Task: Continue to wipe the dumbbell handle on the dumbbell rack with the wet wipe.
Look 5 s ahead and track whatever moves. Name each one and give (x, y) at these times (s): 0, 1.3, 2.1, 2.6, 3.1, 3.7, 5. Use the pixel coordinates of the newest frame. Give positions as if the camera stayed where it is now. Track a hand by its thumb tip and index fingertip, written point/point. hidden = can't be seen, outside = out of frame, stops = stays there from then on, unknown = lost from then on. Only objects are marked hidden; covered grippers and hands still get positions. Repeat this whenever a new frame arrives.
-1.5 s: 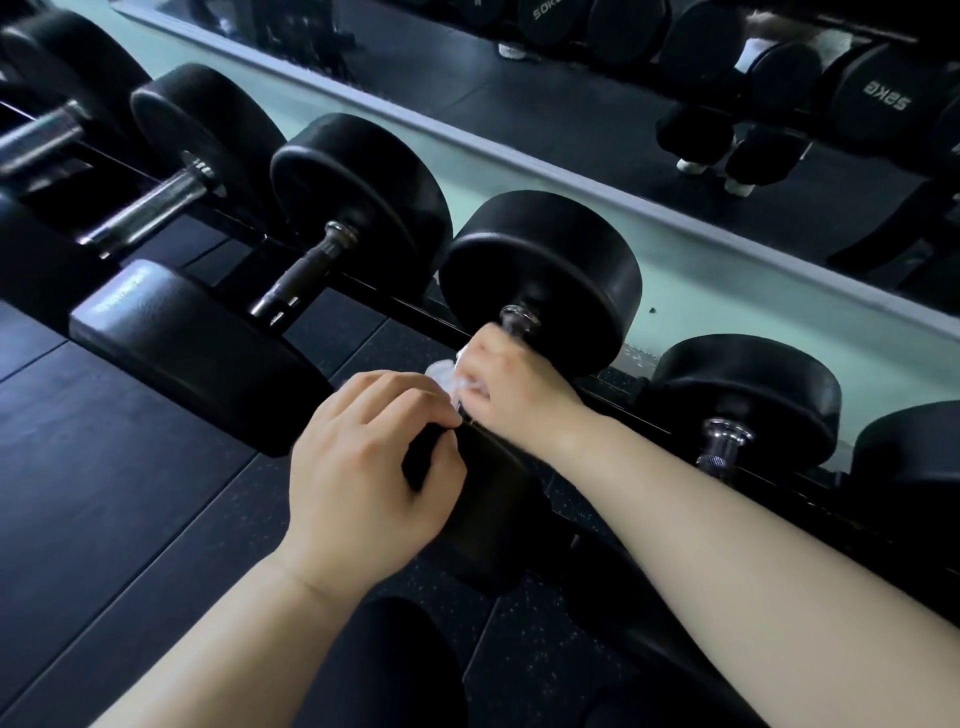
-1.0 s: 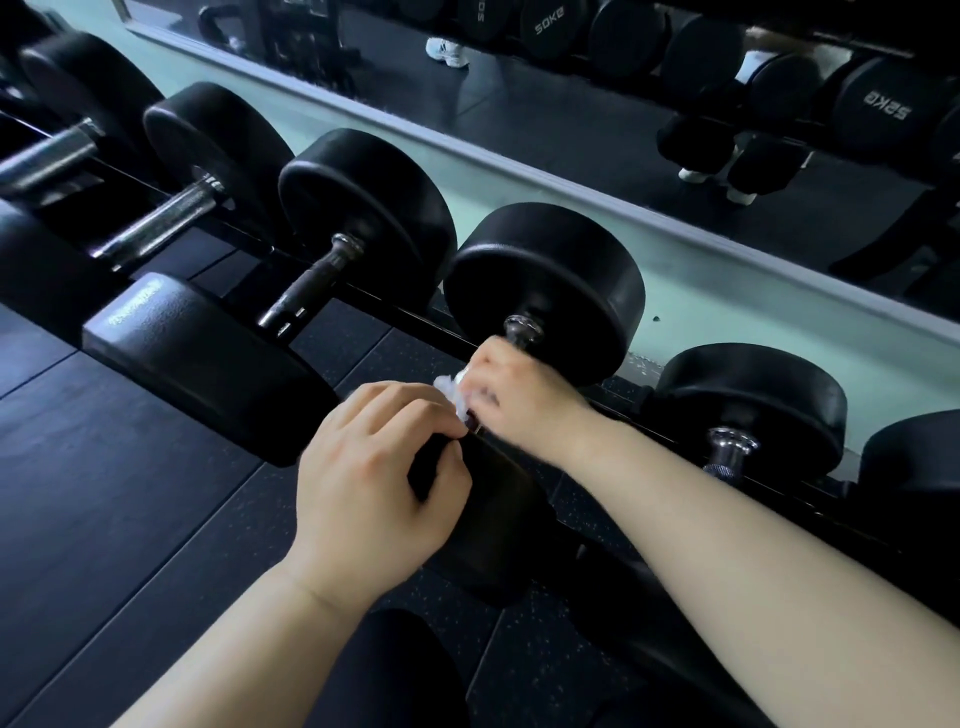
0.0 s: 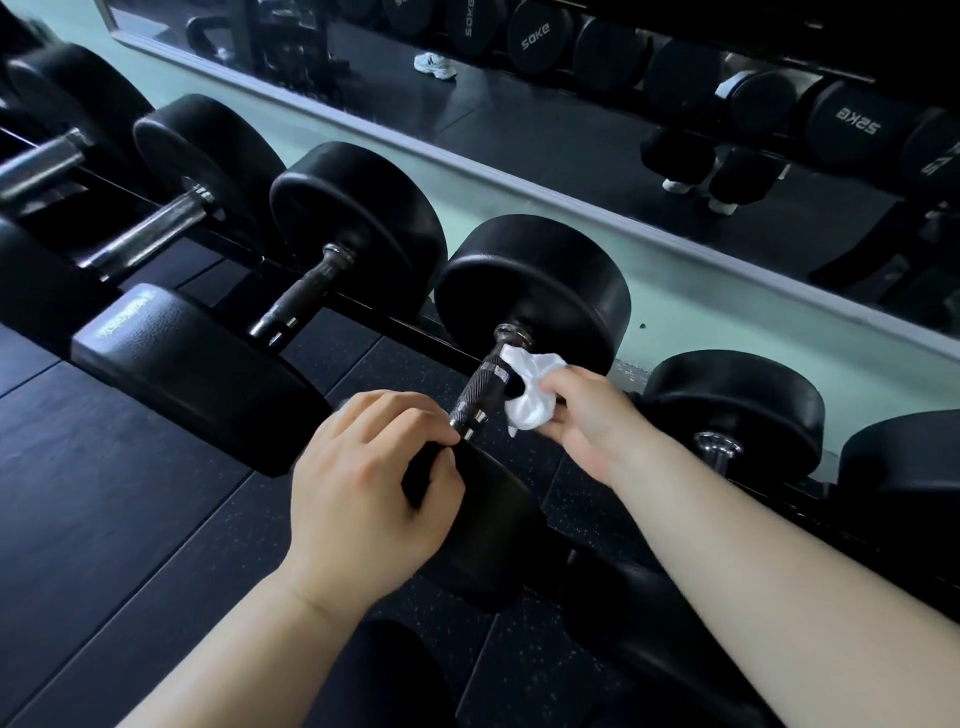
white wet wipe: (531, 387) (509, 397) (469, 338) (457, 372) (467, 389) (500, 418) (485, 358)
right hand: (524, 382)/(511, 375) (505, 394)/(498, 387) (492, 365)/(487, 366) (466, 381)/(454, 379) (502, 412)/(470, 405) (489, 420)/(487, 414) (510, 374)/(487, 371)

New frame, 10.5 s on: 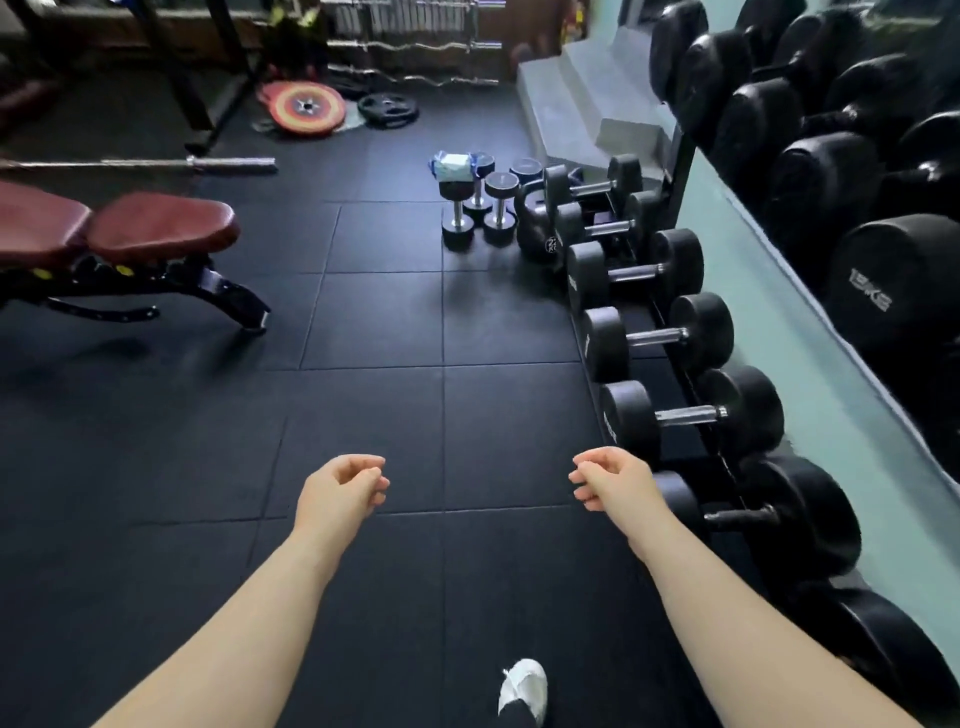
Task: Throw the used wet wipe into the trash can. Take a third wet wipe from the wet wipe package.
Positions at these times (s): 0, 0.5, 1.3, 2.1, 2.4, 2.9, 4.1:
left hand: (369, 472)/(387, 462) (357, 208)/(366, 201) (412, 108)/(417, 104) (453, 155)/(451, 155) (453, 169)/(449, 150) stops
right hand: (581, 465)/(572, 464) (481, 209)/(476, 205) (462, 104)/(461, 102) (444, 161)/(450, 163) (446, 157)/(450, 163) (458, 150)/(460, 152) (454, 162)/(454, 157)

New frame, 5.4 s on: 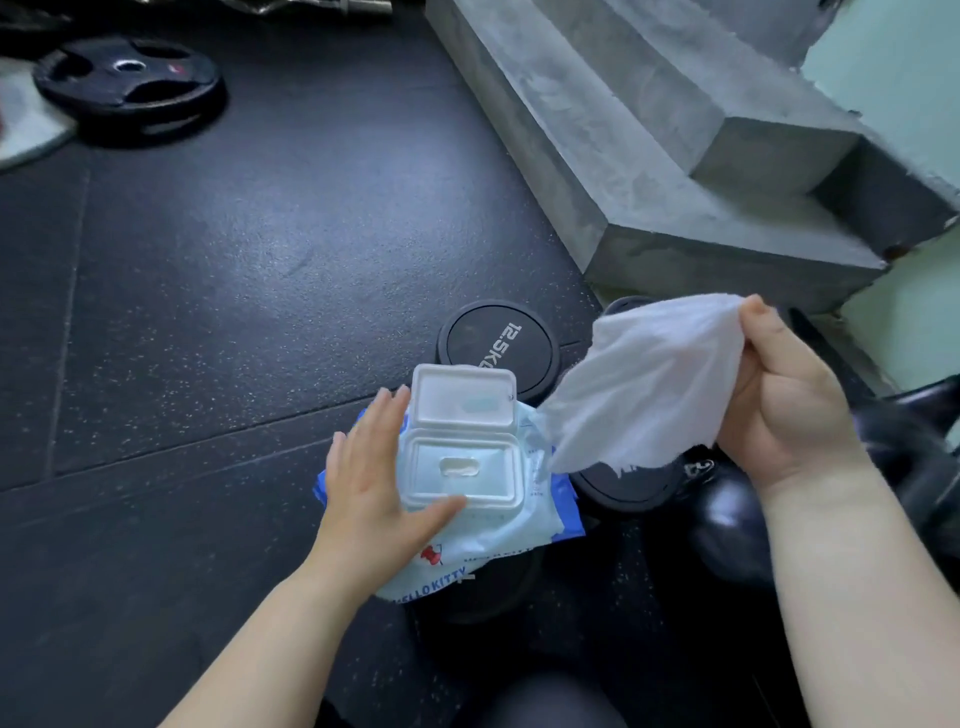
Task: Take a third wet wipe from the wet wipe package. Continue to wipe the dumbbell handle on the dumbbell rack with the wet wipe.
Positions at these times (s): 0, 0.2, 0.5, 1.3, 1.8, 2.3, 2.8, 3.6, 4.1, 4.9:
white wet wipe: (648, 383) (781, 311) hidden hidden hidden hidden hidden hidden hidden hidden
blue wet wipe package with flip lid: (453, 488) (525, 392) (525, 392) hidden hidden hidden hidden hidden hidden hidden
left hand: (470, 502)/(410, 386) (531, 386)/(559, 363) unknown
right hand: (745, 298)/(675, 293) (944, 223)/(808, 231) unknown

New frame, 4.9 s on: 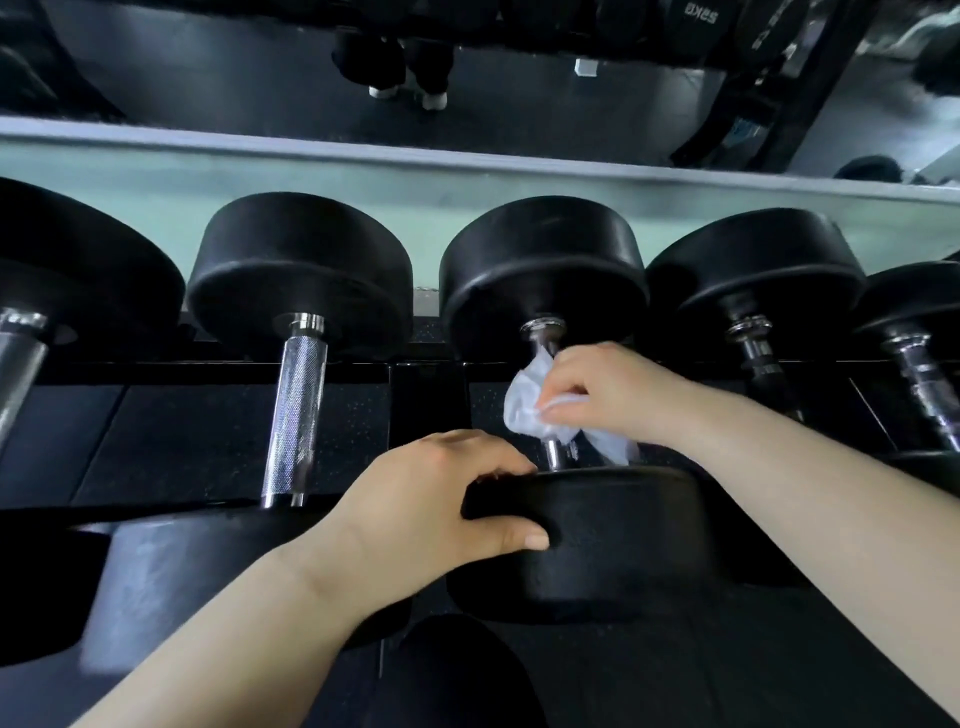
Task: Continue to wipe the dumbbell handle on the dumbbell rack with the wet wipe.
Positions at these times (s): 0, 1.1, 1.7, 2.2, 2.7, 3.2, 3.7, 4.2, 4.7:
white wet wipe: (546, 405) (573, 416) (572, 378) (562, 335) (500, 417) (463, 411) (526, 424) (540, 423) (539, 428)
left hand: (571, 552)/(557, 475) (564, 544)/(553, 469) (557, 530)/(554, 464) (560, 514)/(547, 449) (498, 408)/(496, 422) (487, 386)/(477, 374) (544, 424)/(539, 407) (566, 398)/(556, 406) (509, 417)/(538, 419)
right hand: (535, 402)/(536, 406) (550, 393)/(570, 400) (555, 362)/(553, 357) (556, 323)/(540, 303) (538, 402)/(522, 387) (640, 409)/(629, 418) (636, 417)/(629, 455) (630, 422)/(624, 459) (630, 423)/(624, 460)

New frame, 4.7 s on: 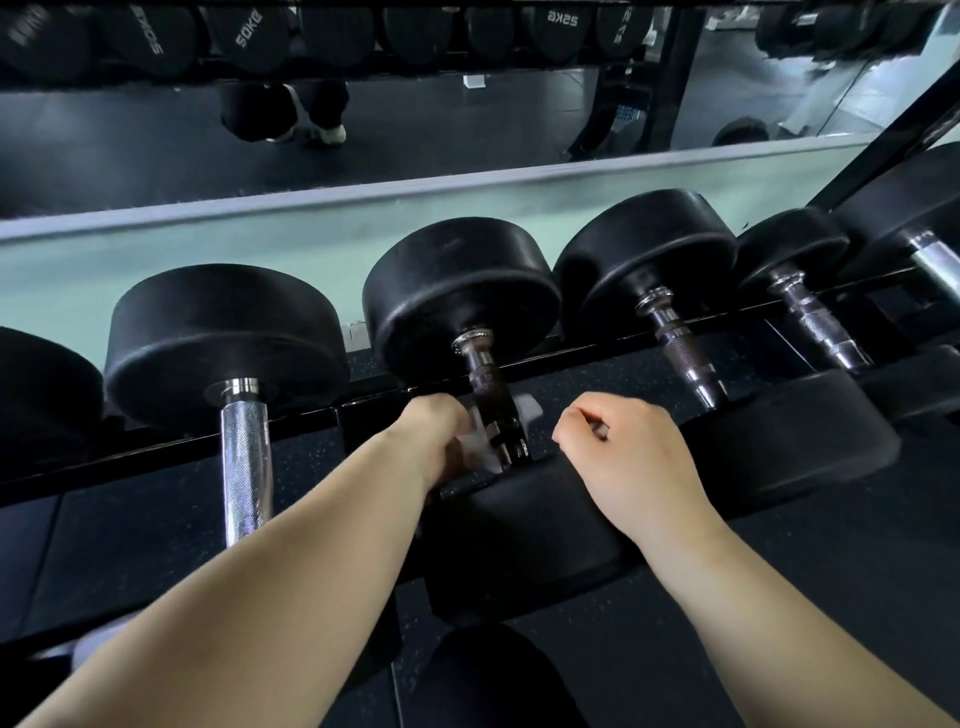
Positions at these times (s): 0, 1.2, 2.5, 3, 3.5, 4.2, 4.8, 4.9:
white wet wipe: (487, 432) (421, 404) (199, 421) (199, 485) (269, 489) (258, 453) (159, 562) (154, 567)
left hand: (458, 429)/(484, 424) (387, 395)/(414, 374) (143, 608)/(167, 604) (146, 606)/(173, 604) (153, 603)/(175, 603) (146, 611)/(157, 601) (164, 567)/(82, 476) (149, 556)/(134, 508)
right hand: (559, 410)/(562, 444) (540, 397)/(541, 371) (198, 423)/(218, 421) (199, 491)/(219, 492) (248, 486)/(246, 481) (237, 433)/(242, 447) (115, 550)/(83, 549) (104, 547)/(73, 544)

